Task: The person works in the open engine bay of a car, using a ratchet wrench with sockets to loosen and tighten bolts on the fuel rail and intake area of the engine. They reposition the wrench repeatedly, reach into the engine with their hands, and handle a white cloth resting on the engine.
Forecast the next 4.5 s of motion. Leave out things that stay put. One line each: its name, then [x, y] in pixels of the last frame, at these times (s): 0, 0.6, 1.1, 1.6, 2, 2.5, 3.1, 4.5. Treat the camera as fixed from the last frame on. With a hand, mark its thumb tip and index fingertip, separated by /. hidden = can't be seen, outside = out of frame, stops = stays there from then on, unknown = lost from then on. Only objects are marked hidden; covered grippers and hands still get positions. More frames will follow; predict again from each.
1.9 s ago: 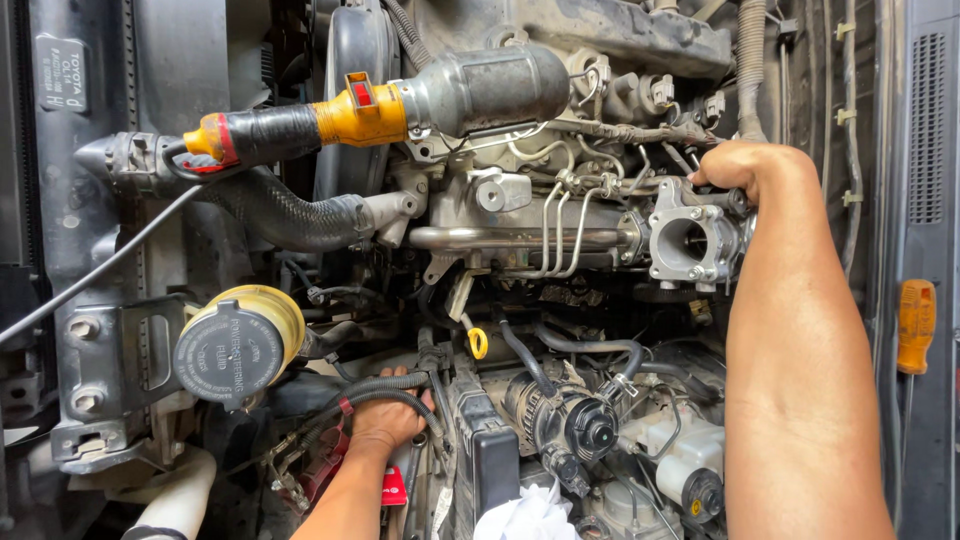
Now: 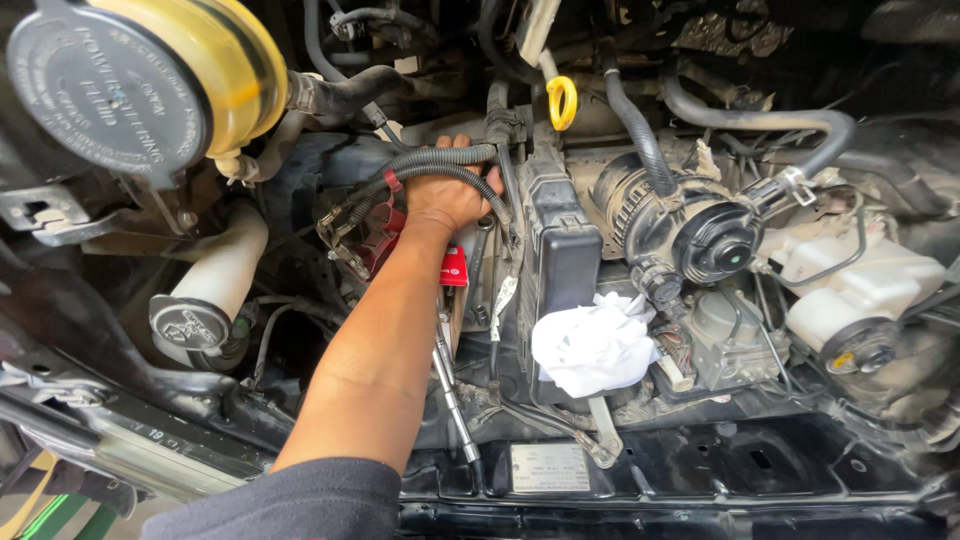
left hand: [496, 173]/[478, 162] [481, 206]/[468, 179] [431, 251]/[419, 242] [437, 237]/[433, 199] [462, 224]/[451, 189] [466, 227]/[460, 197] [458, 240]/[463, 203] outside

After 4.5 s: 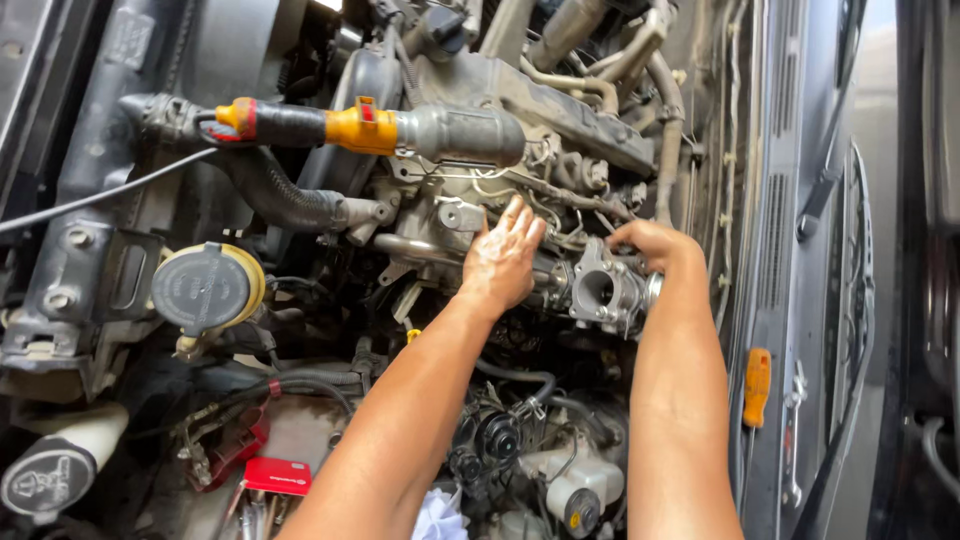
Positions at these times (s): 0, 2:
left hand: [521, 263]/[537, 225] outside

